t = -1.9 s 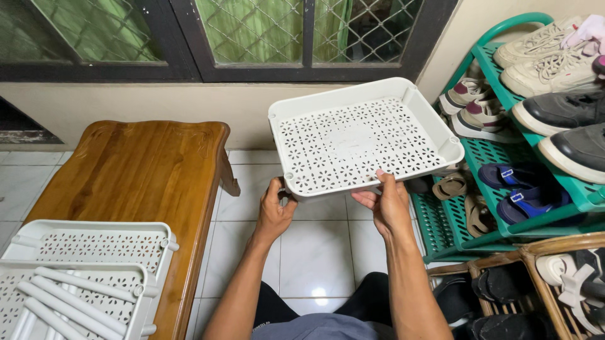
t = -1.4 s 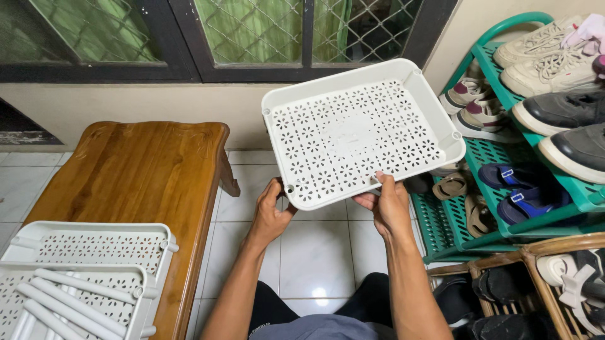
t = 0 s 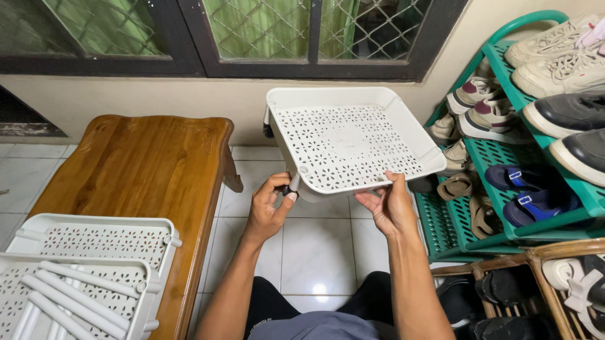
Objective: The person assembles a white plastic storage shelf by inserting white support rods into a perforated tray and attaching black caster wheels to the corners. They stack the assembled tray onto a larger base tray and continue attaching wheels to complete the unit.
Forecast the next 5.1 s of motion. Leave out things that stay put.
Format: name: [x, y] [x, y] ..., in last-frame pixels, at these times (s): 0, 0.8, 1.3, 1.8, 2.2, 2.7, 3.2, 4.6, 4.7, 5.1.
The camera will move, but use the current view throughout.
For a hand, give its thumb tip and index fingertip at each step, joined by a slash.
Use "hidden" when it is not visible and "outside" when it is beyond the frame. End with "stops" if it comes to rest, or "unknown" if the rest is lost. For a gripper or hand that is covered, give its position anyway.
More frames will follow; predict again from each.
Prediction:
white perforated plastic tray: [352, 141] [351, 139] [345, 132] [358, 133] [367, 132] [377, 129] [367, 133] [332, 147] [334, 165] [336, 172]
black caster wheel: [268, 129] [266, 124] [255, 123] hidden hidden hidden hidden hidden [245, 166] [249, 163]
black caster wheel: hidden hidden hidden hidden hidden hidden hidden [357, 99] [392, 148] [406, 180]
black caster wheel: [289, 192] [294, 197] [289, 202] [293, 205] [293, 201] hidden hidden [285, 154] [271, 138] [273, 126]
black caster wheel: hidden hidden hidden hidden hidden hidden hidden [380, 97] [390, 118] [401, 136]
left hand: [294, 196]/[291, 186] [291, 193]/[290, 187] [280, 188]/[294, 179] [287, 180]/[272, 157] [300, 210]/[295, 195] [265, 202]/[264, 195] [273, 151]/[270, 150] [284, 177]/[271, 165] [288, 189]/[279, 174] [289, 196]/[275, 173]
right hand: [389, 170]/[375, 168] [388, 169]/[374, 165] [388, 168]/[373, 160] [385, 172]/[376, 167] [388, 171]/[379, 165] [390, 173]/[388, 163] [383, 177]/[380, 167] [425, 139]/[407, 142] [425, 138]/[395, 144] [399, 162]/[386, 158]

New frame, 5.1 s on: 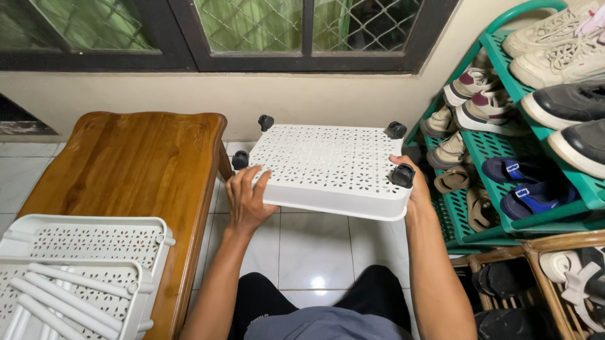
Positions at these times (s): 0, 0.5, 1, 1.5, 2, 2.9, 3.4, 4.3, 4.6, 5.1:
white perforated plastic tray: [331, 168] [329, 167] [323, 171] [326, 181] [336, 175] [258, 170] [246, 176] [278, 173] [269, 175] [268, 167]
black caster wheel: [240, 161] [241, 178] [232, 180] [238, 188] [203, 172] [76, 293] [95, 302] stops
black caster wheel: [402, 176] [398, 210] [390, 221] [394, 220] [398, 220] [326, 205] [312, 216] [340, 236] [334, 221] [251, 215]
black caster wheel: [266, 122] [263, 111] [258, 107] [269, 128] [275, 113] [169, 113] [171, 117] [219, 115] [216, 103] [199, 95]
black caster wheel: [396, 130] [408, 129] [407, 142] [404, 147] [413, 146] [328, 130] [326, 134] [364, 151] [366, 158] [359, 138]
left hand: [284, 193]/[268, 171] [253, 178]/[242, 165] [246, 178]/[235, 172] [245, 186]/[242, 182] [200, 183]/[194, 183] [51, 313]/[12, 300] [297, 256]/[277, 217] [354, 243]/[334, 230] [349, 227]/[327, 215] [271, 215]/[251, 206]
right hand: [394, 158]/[381, 153] [398, 175]/[408, 145] [391, 183]/[402, 155] [393, 187]/[404, 163] [399, 187]/[408, 162] [321, 176]/[320, 143] [315, 179]/[328, 153] [347, 194]/[360, 165] [350, 197]/[354, 171] [345, 181]/[345, 152]

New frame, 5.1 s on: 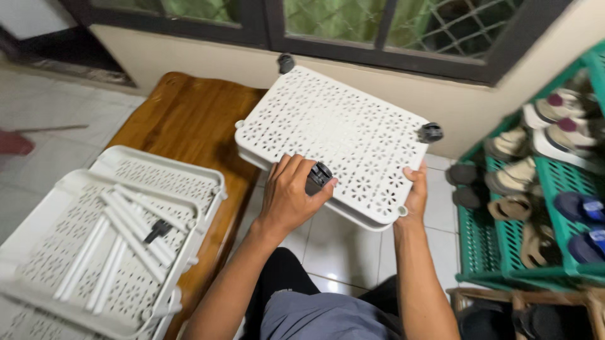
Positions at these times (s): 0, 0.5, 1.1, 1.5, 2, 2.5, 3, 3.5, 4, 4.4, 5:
white perforated plastic tray: [331, 144] [234, 142] [216, 159] [229, 178] [227, 188] [227, 190] [226, 195] [242, 181] [232, 182] [199, 202] [187, 217]
black caster wheel: [319, 177] [140, 227] [112, 255] stops
black caster wheel: [285, 63] [138, 81] [108, 115] [118, 152] [107, 174] [111, 177] [103, 172] [66, 217] [67, 236] [68, 253] [68, 253]
black caster wheel: [430, 133] [305, 100] [280, 102] [279, 110] [267, 114] [267, 115] [264, 120] [284, 112] [274, 112] [235, 121] [228, 133]
left hand: [333, 183]/[316, 171] [160, 222]/[140, 220] [98, 201]/[86, 188] [128, 166]/[127, 158] [121, 182]/[114, 178] [126, 183]/[110, 183] [122, 178]/[111, 174] [80, 217]/[69, 222] [87, 204]/[57, 193] [188, 160]/[176, 141] [240, 142]/[229, 132]
right hand: [406, 171]/[410, 146] [303, 140]/[295, 118] [289, 140]/[273, 131] [296, 149]/[279, 144] [285, 153]/[274, 143] [284, 155]/[274, 133] [281, 157]/[270, 139] [301, 149]/[285, 145] [294, 150]/[277, 146] [258, 159]/[244, 142] [250, 169]/[239, 150]

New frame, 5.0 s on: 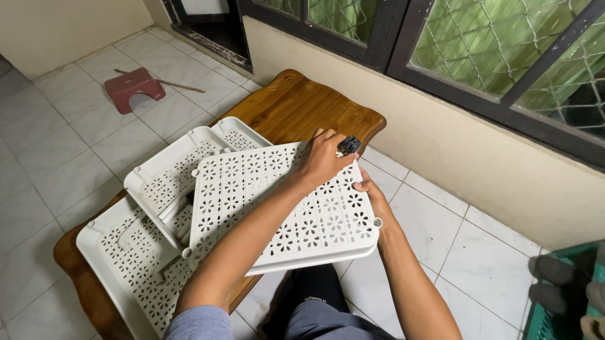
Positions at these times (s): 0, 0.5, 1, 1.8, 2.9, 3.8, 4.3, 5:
white perforated plastic tray: [282, 206] [280, 211] [314, 197] [301, 179] [218, 187] [212, 183] [210, 177] [211, 174]
black caster wheel: [349, 145] [341, 133] [223, 145] [201, 187] hidden hidden hidden hidden
left hand: [354, 157]/[346, 144] [348, 141]/[335, 132] [234, 150]/[221, 149] [218, 202]/[217, 190] [172, 246]/[151, 238] [186, 255]/[159, 246] [180, 248]/[156, 240] [180, 244]/[154, 234]
right hand: [356, 186]/[346, 163] [351, 189]/[343, 168] [384, 186]/[372, 166] [373, 166]/[361, 160] [299, 153]/[295, 148] [318, 172]/[315, 171] [311, 177]/[310, 171] [309, 184]/[311, 170]

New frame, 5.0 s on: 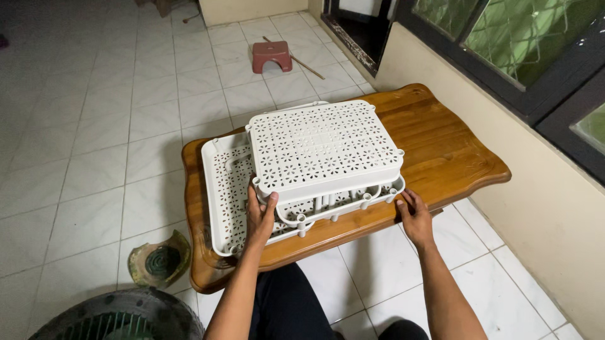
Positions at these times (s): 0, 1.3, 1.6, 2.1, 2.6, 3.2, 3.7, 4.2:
white perforated plastic tray: [324, 150] [326, 150] [328, 150] [326, 112] [335, 133] [321, 143] [316, 161] [316, 160]
left hand: [275, 195]/[258, 177] [269, 195]/[255, 181] [271, 182]/[257, 171] [267, 161]/[247, 136] [244, 145]/[249, 132] [246, 158]/[245, 143] [249, 176]/[250, 164] [249, 181]/[246, 170]
right hand: [400, 201]/[407, 189] [404, 201]/[409, 191] [427, 165]/[420, 159] [402, 140]/[406, 125] [425, 127]/[404, 122] [412, 114]/[394, 119] [384, 135]/[376, 145] [397, 140]/[385, 141]

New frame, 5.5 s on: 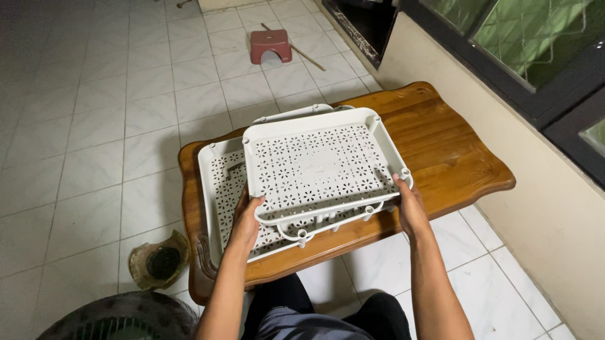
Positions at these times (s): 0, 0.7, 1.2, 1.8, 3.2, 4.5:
white perforated plastic tray: [323, 166] [342, 148] [378, 151] [369, 162] [441, 143] [420, 162]
left hand: [264, 198]/[254, 178] [254, 121]/[261, 119] [336, 175]/[328, 162] [327, 175]/[308, 158] [338, 157]/[332, 138] [302, 208]/[303, 191]
right hand: [397, 177]/[390, 174] [413, 178]/[401, 176] [398, 198]/[396, 195] [434, 196]/[433, 195] [519, 197]/[503, 187] [494, 215]/[480, 203]

